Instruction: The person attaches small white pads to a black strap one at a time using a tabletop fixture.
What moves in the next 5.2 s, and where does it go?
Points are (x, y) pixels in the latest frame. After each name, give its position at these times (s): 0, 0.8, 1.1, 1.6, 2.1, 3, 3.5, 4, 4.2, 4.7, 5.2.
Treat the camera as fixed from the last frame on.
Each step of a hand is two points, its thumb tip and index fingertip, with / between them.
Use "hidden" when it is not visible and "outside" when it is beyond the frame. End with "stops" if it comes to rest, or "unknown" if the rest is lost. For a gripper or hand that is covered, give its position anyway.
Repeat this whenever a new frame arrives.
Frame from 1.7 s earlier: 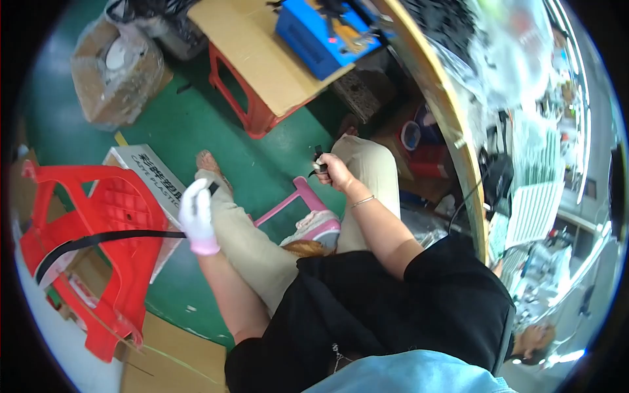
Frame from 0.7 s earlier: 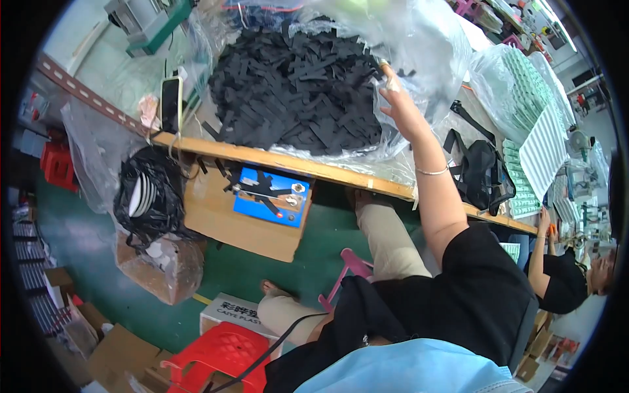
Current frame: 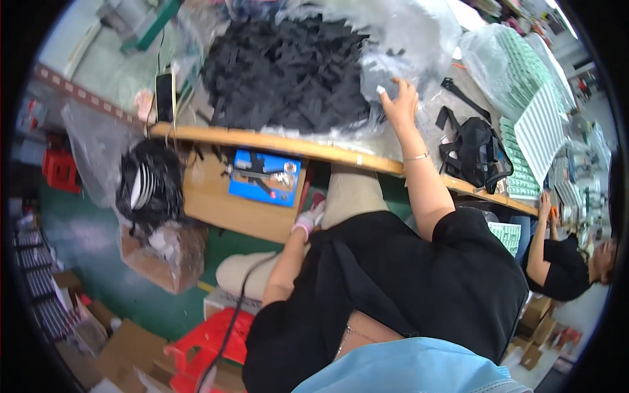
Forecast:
long black strap: (239, 305) (238, 304) (233, 298) (240, 316) (238, 306) (235, 278) (236, 274) (234, 275) (231, 278) stops
left hand: (320, 219)/(323, 208) (287, 264)/(289, 259) (286, 256)/(289, 252) (268, 255)/(278, 256) (276, 227)/(282, 223) (271, 195)/(253, 187) (271, 189)/(268, 185) (265, 185)/(265, 183) (253, 189)/(256, 189) (246, 184)/(251, 188) (243, 185)/(249, 188)
right hand: (383, 93)/(394, 81) (357, 87)/(361, 78) (360, 85)/(363, 78) (363, 87)/(366, 83) (365, 89)/(367, 83) (292, 173)/(285, 170) (280, 169)/(279, 169) (278, 162)/(277, 161) (271, 144)/(271, 141) (265, 142)/(266, 139) (263, 140)/(265, 137)

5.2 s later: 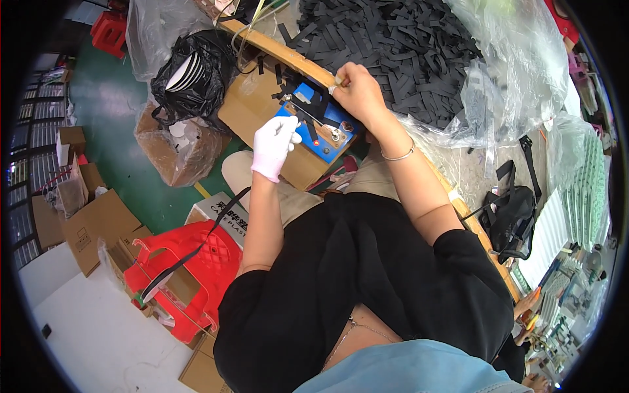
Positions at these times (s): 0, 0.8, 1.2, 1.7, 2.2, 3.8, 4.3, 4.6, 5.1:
long black strap: (233, 201) (230, 200) (231, 207) (233, 201) (231, 212) (234, 214) (236, 211) stops
left hand: (295, 120)/(299, 125) (294, 123)/(297, 127) (294, 123)/(296, 129) (301, 113)/(304, 116) (292, 113)/(297, 116) (301, 122)/(306, 125) (308, 119)/(312, 122) (293, 124)/(295, 130) (292, 125)/(293, 131)
right hand: (338, 87)/(341, 84) (338, 90)/(341, 88) (338, 89)/(340, 88) (325, 101)/(324, 101) (378, 58)/(392, 39) (377, 75)/(386, 56) (334, 106)/(334, 104) (341, 91)/(342, 90) (340, 91)/(343, 90)

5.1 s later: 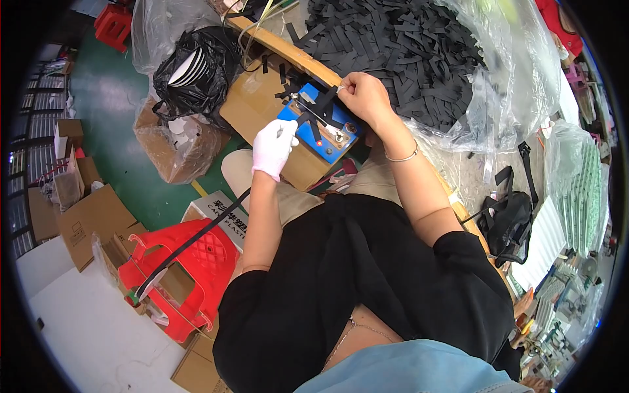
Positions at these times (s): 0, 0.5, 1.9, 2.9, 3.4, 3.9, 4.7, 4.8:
left hand: (296, 124)/(296, 130) (306, 113)/(309, 115) (303, 115)/(308, 118) (297, 124)/(298, 128) (302, 115)/(306, 118) (308, 116)/(312, 117) (293, 125)/(296, 127) (298, 120)/(302, 122)
right hand: (345, 92)/(348, 91) (331, 102)/(332, 104) (360, 83)/(366, 70) (345, 93)/(348, 91) (357, 79)/(363, 66) (340, 97)/(341, 96) (378, 64)/(395, 53) (377, 67)/(402, 48)

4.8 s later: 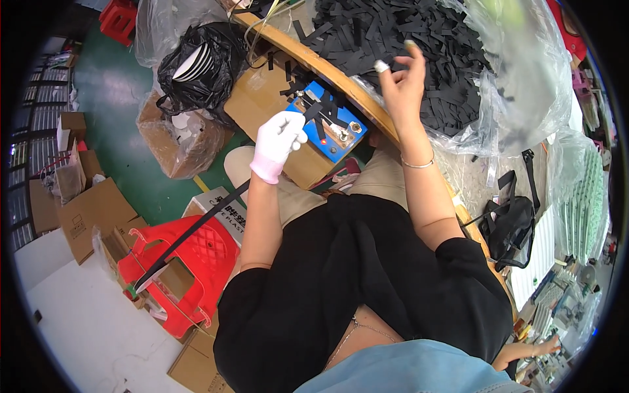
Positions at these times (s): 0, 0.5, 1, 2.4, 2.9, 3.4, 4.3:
left hand: (301, 119)/(305, 121) (315, 114)/(318, 116) (300, 122)/(301, 127) (301, 122)/(303, 126) (306, 117)/(309, 119) (309, 119)/(312, 124) (310, 117)/(313, 118)
right hand: (382, 67)/(407, 48) (344, 99)/(344, 100) (349, 91)/(352, 89) (348, 92)/(351, 90) (356, 84)/(359, 79) (350, 95)/(351, 93) (345, 91)/(346, 86)

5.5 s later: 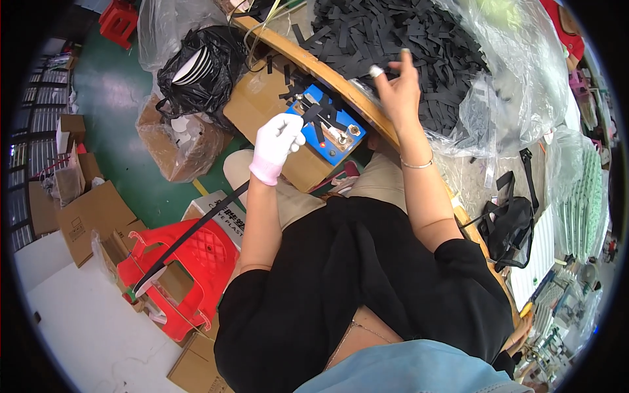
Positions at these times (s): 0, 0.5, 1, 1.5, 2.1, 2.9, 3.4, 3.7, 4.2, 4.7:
long black strap: (232, 196) (236, 205) (233, 206) (236, 196) (232, 203) (235, 203) (231, 215) (235, 210) (234, 207) (234, 203)
left hand: (299, 122)/(303, 124) (312, 118)/(315, 120) (301, 125)/(303, 130) (311, 114)/(315, 117) (301, 128)/(304, 132) (310, 119)/(314, 122) (297, 126)/(302, 129) (310, 122)/(314, 125) (308, 125)/(311, 127) (301, 126)/(303, 131)
right hand: (380, 69)/(391, 59) (346, 102)/(345, 100) (347, 95)/(348, 94) (340, 101)/(340, 101) (349, 94)/(351, 92) (384, 74)/(378, 68) (403, 61)/(425, 44) (350, 101)/(351, 99) (350, 98)/(350, 95) (348, 94)/(349, 92)

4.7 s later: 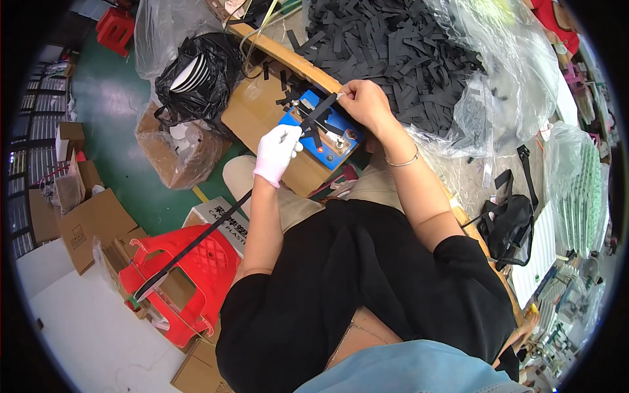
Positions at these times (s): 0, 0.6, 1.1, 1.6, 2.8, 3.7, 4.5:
left hand: (299, 131)/(301, 136) (306, 124)/(310, 127) (298, 132)/(301, 136) stops
right hand: (345, 99)/(346, 97) (332, 110)/(332, 111) (343, 99)/(346, 97) (342, 99)/(346, 97) (343, 101)/(347, 96) (389, 56)/(405, 38) (344, 99)/(345, 97)

